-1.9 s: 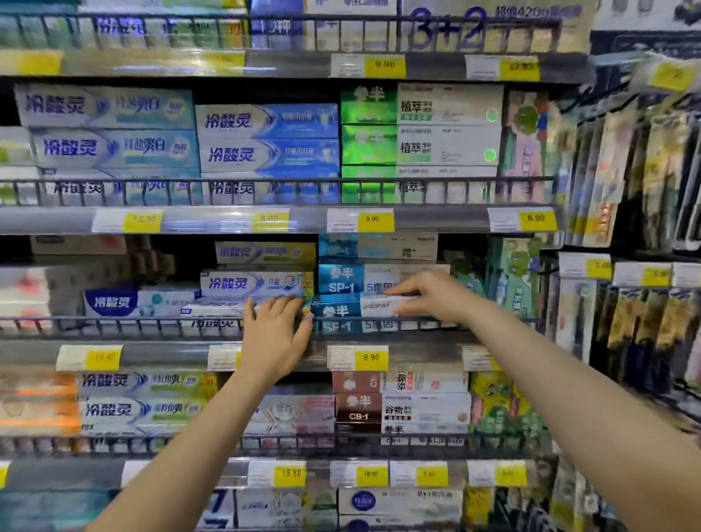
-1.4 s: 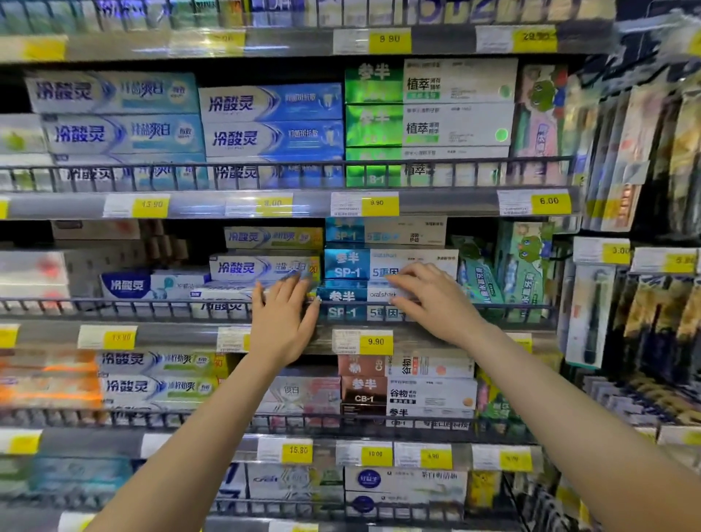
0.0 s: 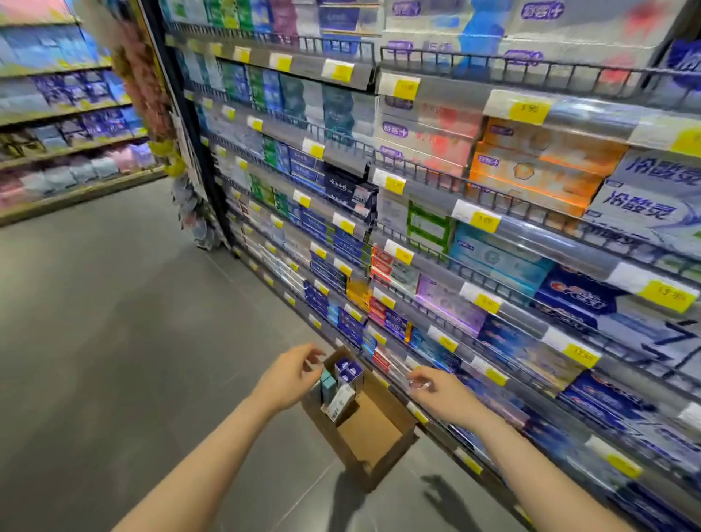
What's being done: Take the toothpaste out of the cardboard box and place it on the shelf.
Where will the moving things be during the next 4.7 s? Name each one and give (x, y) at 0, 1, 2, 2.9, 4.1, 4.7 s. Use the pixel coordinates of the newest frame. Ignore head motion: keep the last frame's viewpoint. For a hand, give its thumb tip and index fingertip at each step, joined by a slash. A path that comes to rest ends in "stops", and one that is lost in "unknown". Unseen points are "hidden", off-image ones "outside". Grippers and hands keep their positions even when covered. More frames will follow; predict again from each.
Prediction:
teal and white SP-1 toothpaste box: (341, 401) (341, 401) (339, 401) (358, 369) outside outside
teal and white SP-1 toothpaste box: (314, 393) (314, 393) (311, 395) (324, 322) (468, 417) outside
left hand: (323, 363)/(326, 351) (308, 290)/(311, 291) (309, 379)/(314, 379) (322, 303)/(325, 307) (488, 372)/(492, 360) outside
right hand: (408, 390)/(405, 378) (359, 334)/(358, 330) (335, 384)/(345, 382) (355, 346)/(367, 348) outside outside

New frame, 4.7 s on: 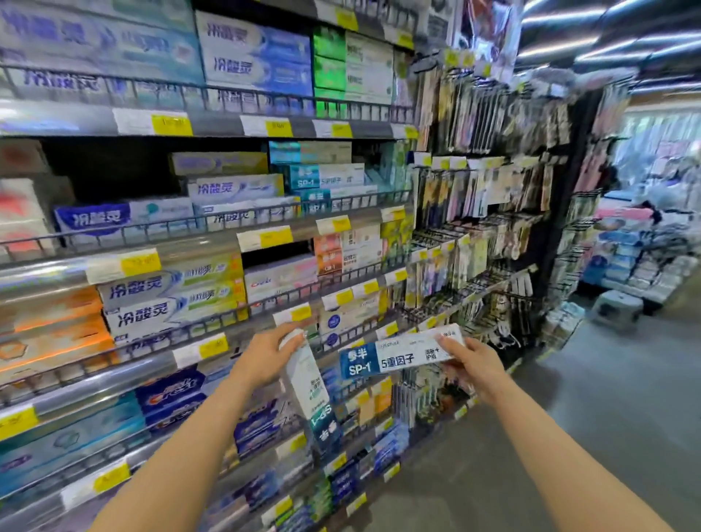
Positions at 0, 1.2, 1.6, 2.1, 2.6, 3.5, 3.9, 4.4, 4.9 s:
teal and white SP-1 toothpaste box: (401, 352) (404, 222) (385, 200) (357, 166) (346, 175) (350, 171) (346, 173) (367, 169) (367, 169)
teal and white SP-1 toothpaste box: (311, 393) (402, 291) (372, 264) (365, 243) (359, 245) (357, 248) (355, 252) (366, 233) (374, 212)
left hand: (301, 336)/(299, 323) (374, 251)/(353, 210) (350, 236)/(336, 191) (341, 203)/(307, 167) (331, 201)/(301, 170) (331, 204)/(296, 173) (329, 203)/(296, 179) (328, 189)/(302, 175) (326, 212)/(323, 214)
right hand: (437, 343)/(440, 351) (425, 213)/(423, 210) (404, 193)/(401, 193) (373, 159)/(379, 150) (361, 176)/(361, 160) (362, 179)/(362, 155) (360, 182)/(364, 159) (365, 223)/(352, 206) (379, 212)/(376, 202)

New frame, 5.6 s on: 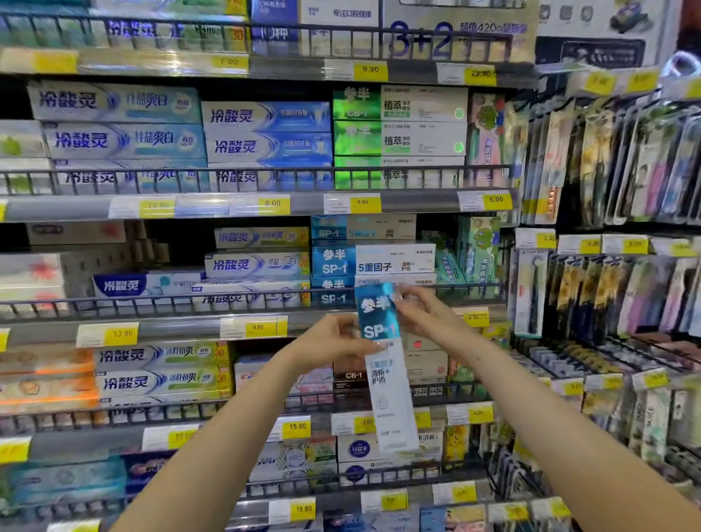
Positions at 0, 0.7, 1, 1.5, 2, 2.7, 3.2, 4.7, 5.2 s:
teal and white SP-1 toothpaste box: (386, 366) (377, 320) (376, 284) (380, 281) (390, 309) (392, 301) (380, 234) (369, 229) (369, 229)
left hand: (380, 348)/(378, 331) (321, 316)/(323, 313) (321, 281)/(315, 271) (328, 293)/(312, 274) (330, 294)/(341, 302) (340, 303)/(329, 283) (326, 242)/(315, 224) (325, 254)/(296, 237) (118, 404)/(120, 385)
right hand: (390, 300)/(390, 289) (427, 328)/(432, 317) (436, 284)/(439, 281) (433, 280)/(439, 269) (439, 292)/(444, 278) (435, 303)/(446, 294) (423, 237)/(440, 218) (420, 261)/(441, 233) (222, 403)/(215, 388)

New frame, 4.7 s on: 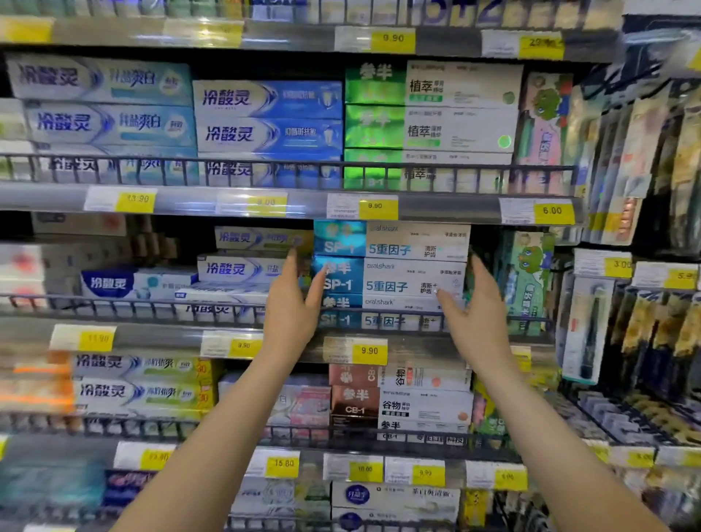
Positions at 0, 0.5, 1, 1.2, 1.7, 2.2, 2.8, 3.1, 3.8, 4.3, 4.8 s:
left hand: (322, 270)/(292, 247) (47, 443)/(59, 415) outside outside outside outside outside outside outside outside outside
right hand: (439, 286)/(470, 253) (177, 448)/(173, 427) outside outside outside outside outside outside outside outside outside

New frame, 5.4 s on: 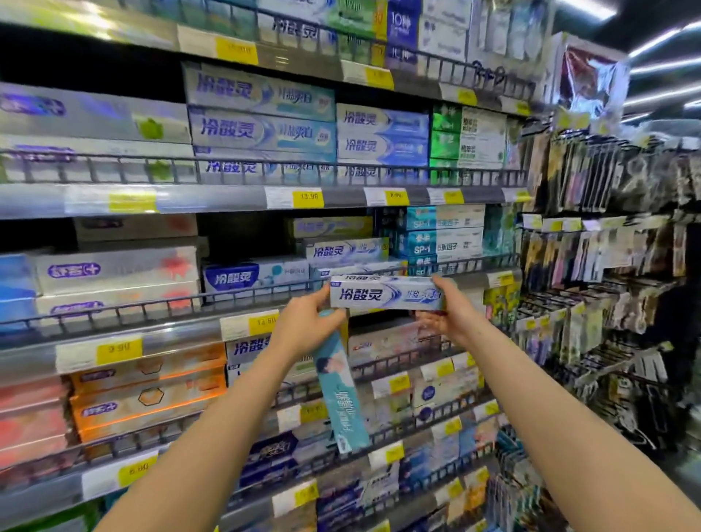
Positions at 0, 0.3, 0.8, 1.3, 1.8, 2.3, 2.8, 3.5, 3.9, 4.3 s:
white and light teal Lengsuanling toothpaste box: (387, 293) (371, 259) (364, 248) (379, 250) (385, 245) stops
white and light teal Lengsuanling toothpaste box: (341, 386) (342, 362) (336, 348) (338, 352) (341, 340) (363, 296) (383, 283) (388, 296) (368, 255) (361, 246)
left hand: (344, 306)/(333, 277) (339, 281)/(318, 242) (332, 272)/(307, 243) (341, 280)/(315, 247) (335, 278)/(322, 266) (358, 277)/(338, 288) (357, 298)/(348, 274) (385, 278)/(375, 273) (341, 250)/(314, 241) (339, 252)/(318, 239)
right hand: (428, 276)/(422, 288) (412, 243)/(423, 254) (383, 244)/(397, 238) (375, 264)/(366, 253) (367, 281)/(360, 267) (386, 310)/(385, 296) (409, 294)/(423, 253) (404, 280)/(403, 261) (409, 256)/(411, 238) (397, 240)/(404, 224)

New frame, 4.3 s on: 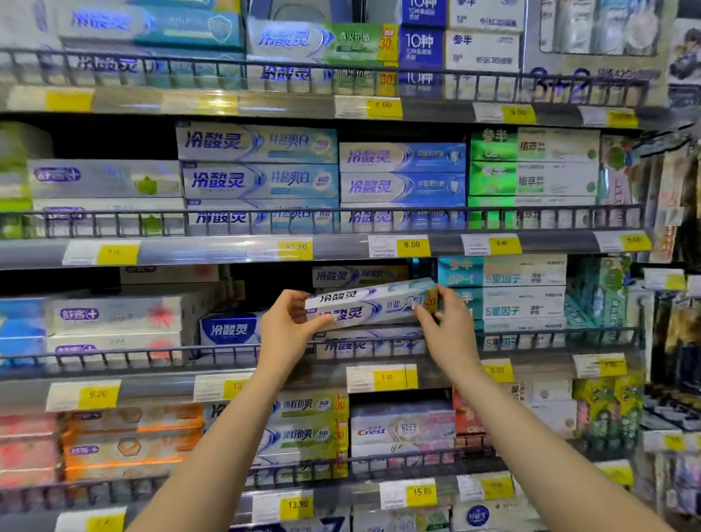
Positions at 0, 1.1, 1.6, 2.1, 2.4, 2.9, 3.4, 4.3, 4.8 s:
white and light teal Lengsuanling toothpaste box: (372, 304) (376, 317) (381, 316) (381, 316) hidden hidden hidden hidden hidden
left hand: (332, 313)/(311, 295) (343, 324)/(311, 307) (229, 456)/(221, 446) outside outside outside outside outside outside
right hand: (414, 301)/(431, 280) (432, 334)/(442, 299) (305, 468)/(298, 448) outside/(10, 513) outside outside outside outside outside

